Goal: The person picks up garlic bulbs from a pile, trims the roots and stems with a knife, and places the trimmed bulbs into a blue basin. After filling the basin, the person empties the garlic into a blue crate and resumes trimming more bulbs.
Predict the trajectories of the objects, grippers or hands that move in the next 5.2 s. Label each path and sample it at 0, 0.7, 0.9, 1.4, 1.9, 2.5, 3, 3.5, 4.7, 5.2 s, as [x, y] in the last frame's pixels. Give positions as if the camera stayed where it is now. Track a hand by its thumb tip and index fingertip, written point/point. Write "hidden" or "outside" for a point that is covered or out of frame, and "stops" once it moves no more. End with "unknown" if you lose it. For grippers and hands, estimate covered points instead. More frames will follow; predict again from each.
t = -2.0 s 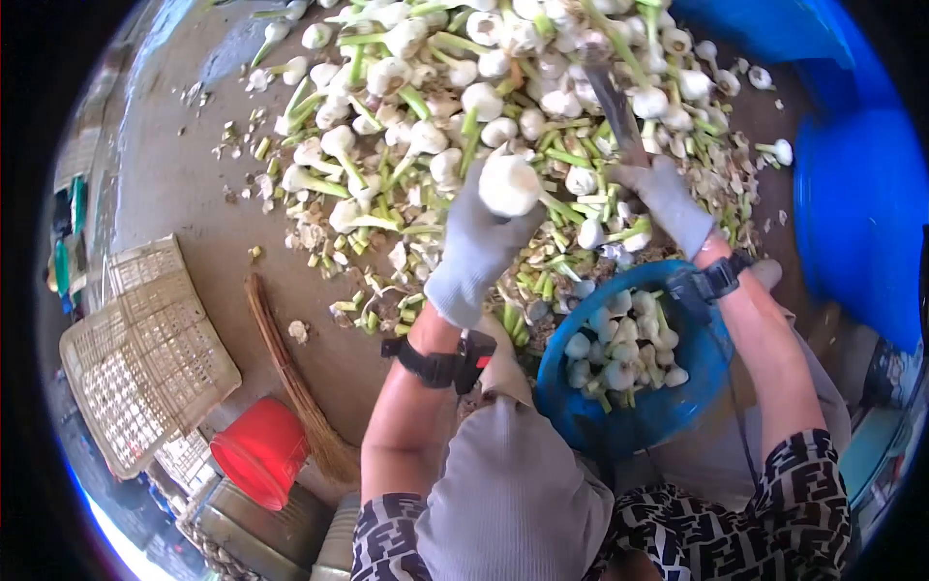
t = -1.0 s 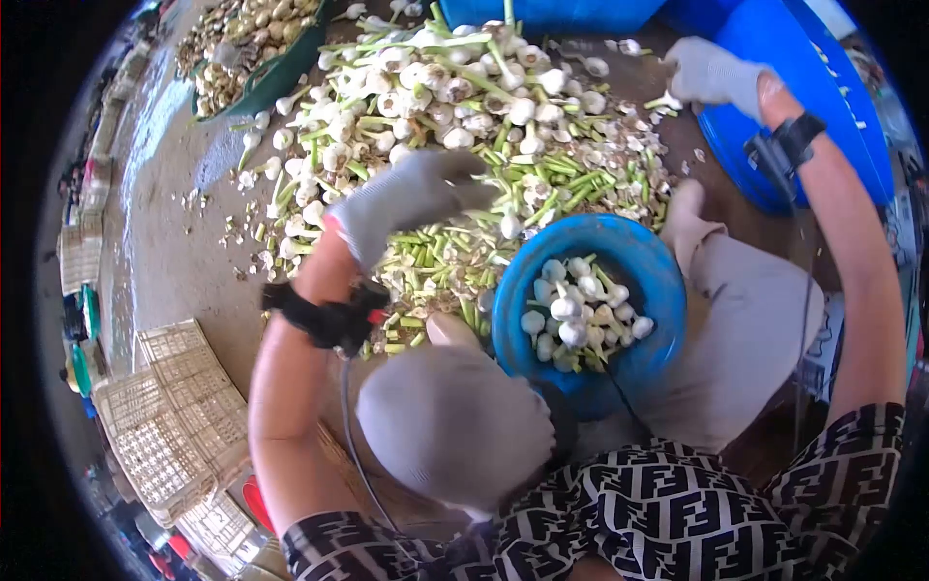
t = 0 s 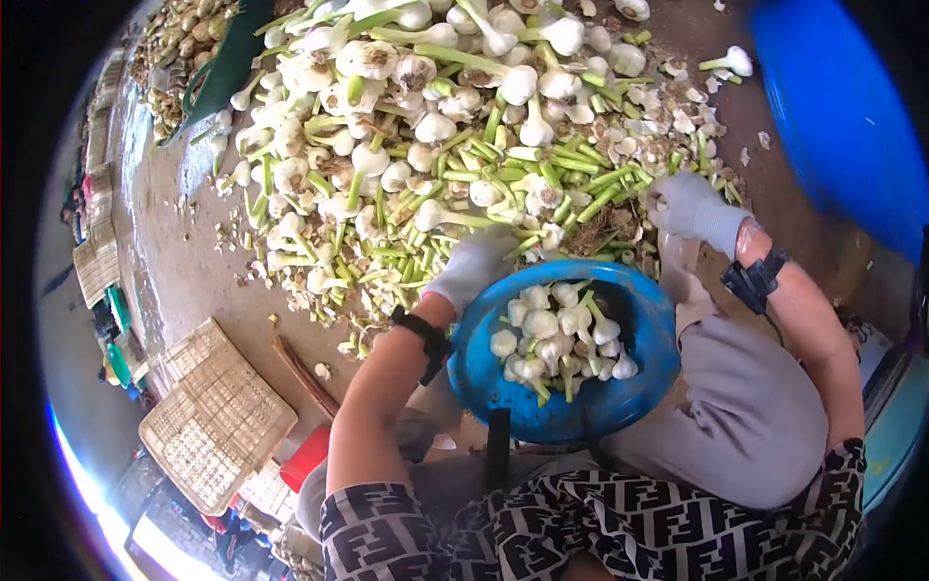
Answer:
knife with wooden handle: hidden hidden [531, 210] [623, 139] [625, 154] [582, 171] [554, 192] hidden [524, 208] [615, 127]
white garlic bulb: [500, 231] [500, 177] [516, 185] [625, 269] hidden hidden hidden hidden hidden hidden
garlic bulb with long stem: [536, 131] [536, 131] [536, 131] [536, 131] [540, 149] [517, 181] [534, 186] hidden hidden hidden
large garlic bulb with green stem: hidden hidden hidden hidden hidden hidden hidden hidden [508, 183] [556, 265]
left hand: [515, 262]/[518, 244] [507, 162]/[504, 168] [550, 197]/[542, 188] [637, 224]/[632, 234] [561, 144]/[555, 139] [511, 166]/[529, 157] [518, 188]/[530, 178] [487, 195]/[488, 197] [551, 207]/[543, 193] [595, 238]/[598, 238]
right hand: [658, 209]/[657, 202] [643, 181]/[638, 175] [594, 205]/[590, 189] [658, 163]/[657, 150] [651, 162]/[652, 152] [623, 181]/[621, 170] [608, 192]/[601, 178] [626, 177]/[626, 170] [586, 204]/[581, 184] [643, 157]/[647, 149]

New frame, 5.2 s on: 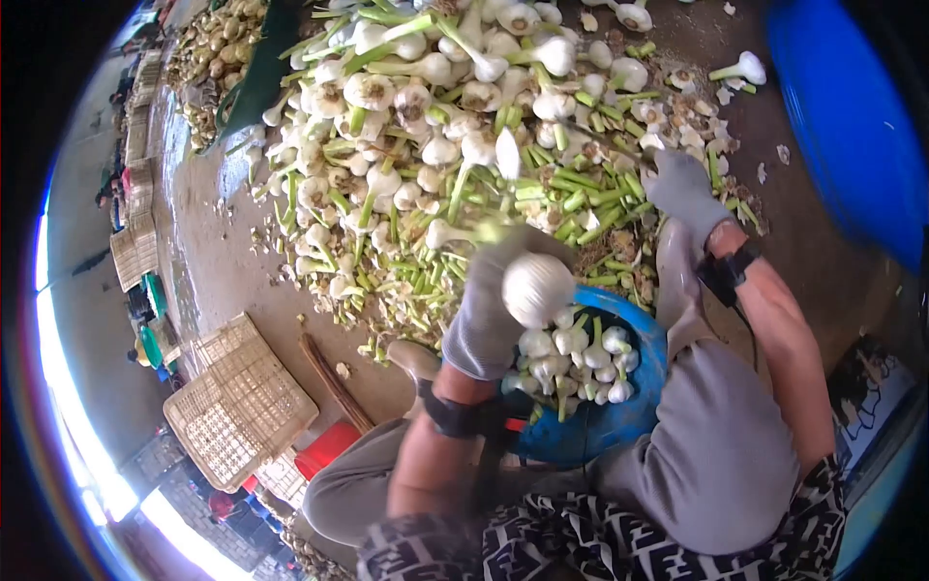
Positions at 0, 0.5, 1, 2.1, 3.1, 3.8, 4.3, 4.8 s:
knife with wooden handle: [610, 147] [591, 152] hidden [525, 219] [597, 180] [587, 174] [579, 170] [608, 151]
large garlic bulb with green stem: [537, 288] [580, 388] stops
small lobed garlic bulb: hidden hidden hidden hidden hidden [527, 249] [508, 204] [489, 214]
left hand: [546, 267]/[560, 265] [518, 226]/[504, 219] [509, 204]/[520, 214] [524, 221]/[521, 206] [559, 230]/[555, 217] [518, 211]/[533, 219] [506, 197]/[520, 190] [480, 188]/[497, 195]
right hand: [638, 177]/[644, 169] [626, 184]/[629, 175] [618, 195]/[617, 190] [595, 215]/[588, 203] [643, 203]/[645, 194] [616, 201]/[617, 191] [601, 192]/[597, 177] [636, 189]/[634, 183]

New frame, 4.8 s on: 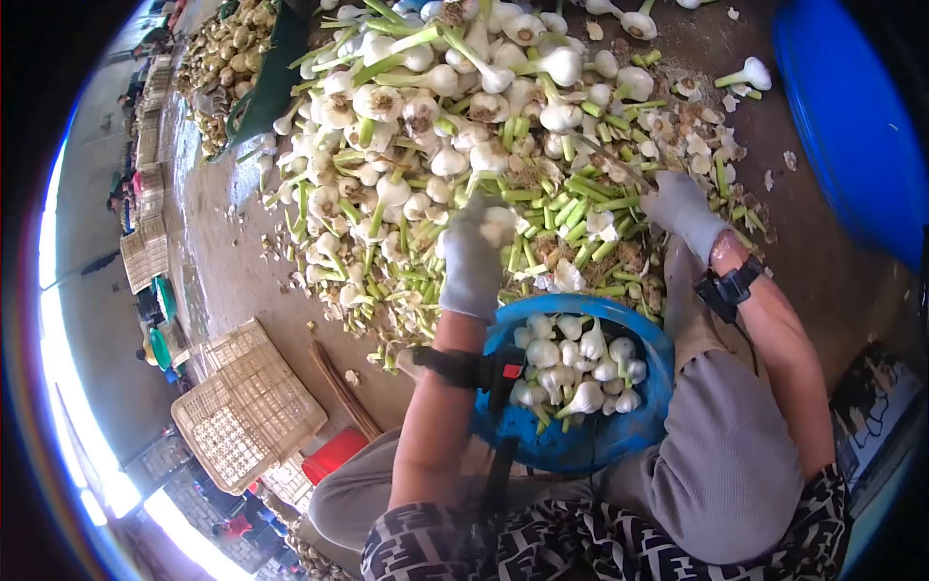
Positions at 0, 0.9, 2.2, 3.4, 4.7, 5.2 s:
knife with wooden handle: [615, 161] [614, 162] [520, 252] [629, 163] [530, 226] [497, 242]
garlic bulb with brown roots: hidden hidden [522, 213] [632, 348] hidden hidden
left hand: [488, 200]/[504, 207] [538, 237]/[529, 213] [553, 226]/[545, 214] [536, 175]/[551, 152] [557, 228]/[551, 221] [420, 238]/[393, 239]
right hand: [643, 200]/[641, 193] [651, 191]/[659, 185] [585, 244]/[583, 223] [657, 193]/[661, 180] [590, 220]/[588, 204] [637, 193]/[644, 183]

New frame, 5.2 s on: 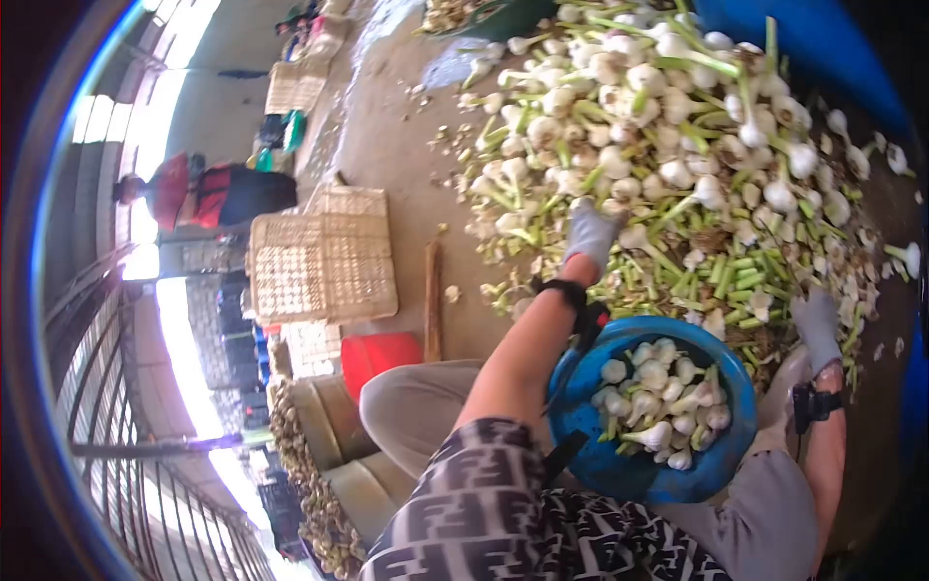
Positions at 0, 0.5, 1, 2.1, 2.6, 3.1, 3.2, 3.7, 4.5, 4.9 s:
knife with wooden handle: [701, 264] [674, 259] [640, 254] [701, 274] [797, 248] [789, 254] [789, 255] [788, 251] [789, 244] [790, 240]
large garlic bulb with green stem: hidden hidden hidden hidden hidden [656, 163] [656, 200] hidden hidden hidden
left hand: [629, 217]/[600, 202] [626, 228]/[613, 212] [665, 230]/[653, 211] [708, 304]/[725, 294] [650, 123]/[615, 96] [652, 190]/[642, 197] [643, 214]/[628, 201] [686, 159]/[680, 162] [698, 203]/[695, 185] [734, 178]/[720, 170]
right hand: [798, 295]/[805, 291] [768, 276]/[773, 268] [706, 264]/[703, 254] [749, 300]/[751, 284] [803, 286]/[810, 281] [797, 291]/[802, 280] [798, 291]/[803, 280] [798, 289]/[805, 279] [772, 287]/[776, 276] [789, 289]/[795, 279]

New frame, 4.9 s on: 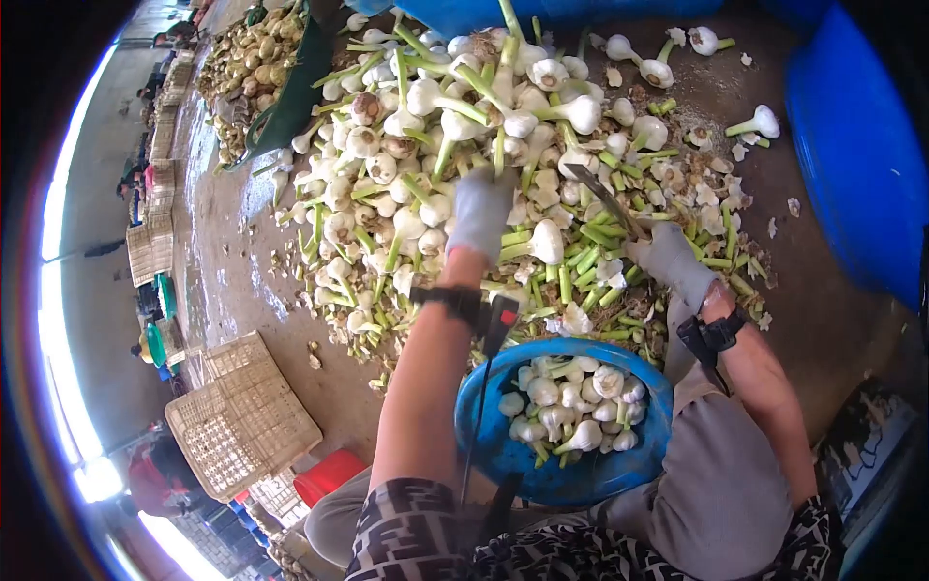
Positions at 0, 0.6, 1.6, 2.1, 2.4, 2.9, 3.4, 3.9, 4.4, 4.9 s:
knife with wooden handle: [607, 199] hidden hidden [655, 198] [623, 220] [551, 269] [659, 196] [705, 194] hidden hidden
white garlic bulb: hidden [518, 236] [642, 377] hidden hidden hidden hidden hidden hidden hidden
garlic bulb with brown roots: hidden hidden hidden hidden [587, 253] [550, 237] [597, 293] hidden hidden hidden
round white garlic bulb: hidden hidden hidden hidden hidden hidden hidden hidden [617, 192] [631, 250]
left hand: [515, 179]/[501, 178] [497, 213]/[521, 222] [584, 229]/[577, 227] [535, 134]/[530, 135] [597, 234]/[595, 236] [533, 227]/[555, 224] [621, 284]/[619, 284] [618, 159]/[614, 146] [634, 223]/[616, 209] [650, 256]/[647, 249]
right hand: [628, 246]/[633, 230] [650, 245]/[653, 237] [684, 230]/[688, 222] [678, 239]/[680, 226] [647, 246]/[643, 236] [613, 271]/[611, 257] [679, 226]/[681, 220] [713, 238]/[719, 229] [685, 237]/[685, 226] [688, 233]/[688, 232]

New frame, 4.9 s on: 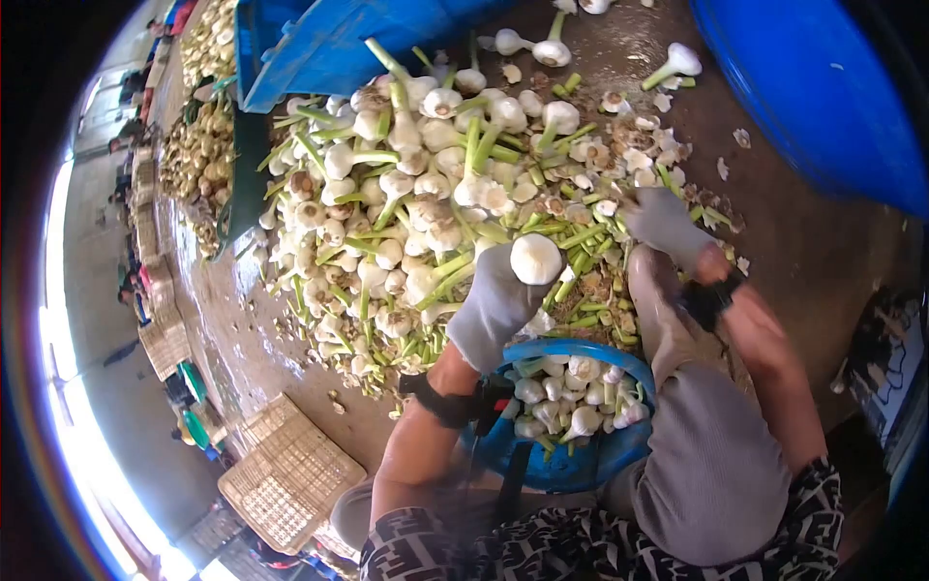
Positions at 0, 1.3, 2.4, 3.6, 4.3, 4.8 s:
knife with wooden handle: hidden [688, 115] [645, 170] [535, 244] [544, 209] [549, 188]
white garlic bulb: hidden hidden hidden [508, 229] [571, 369] hidden
left hand: [556, 259]/[553, 252] [584, 228]/[569, 202] [553, 165]/[545, 148] [513, 226]/[522, 225] [524, 304]/[519, 290] [420, 232]/[432, 232]
right hand: [615, 210]/[618, 208] [662, 179]/[660, 168] [667, 216]/[674, 205] [591, 243]/[592, 230] [612, 208]/[617, 192] [583, 227]/[588, 213]

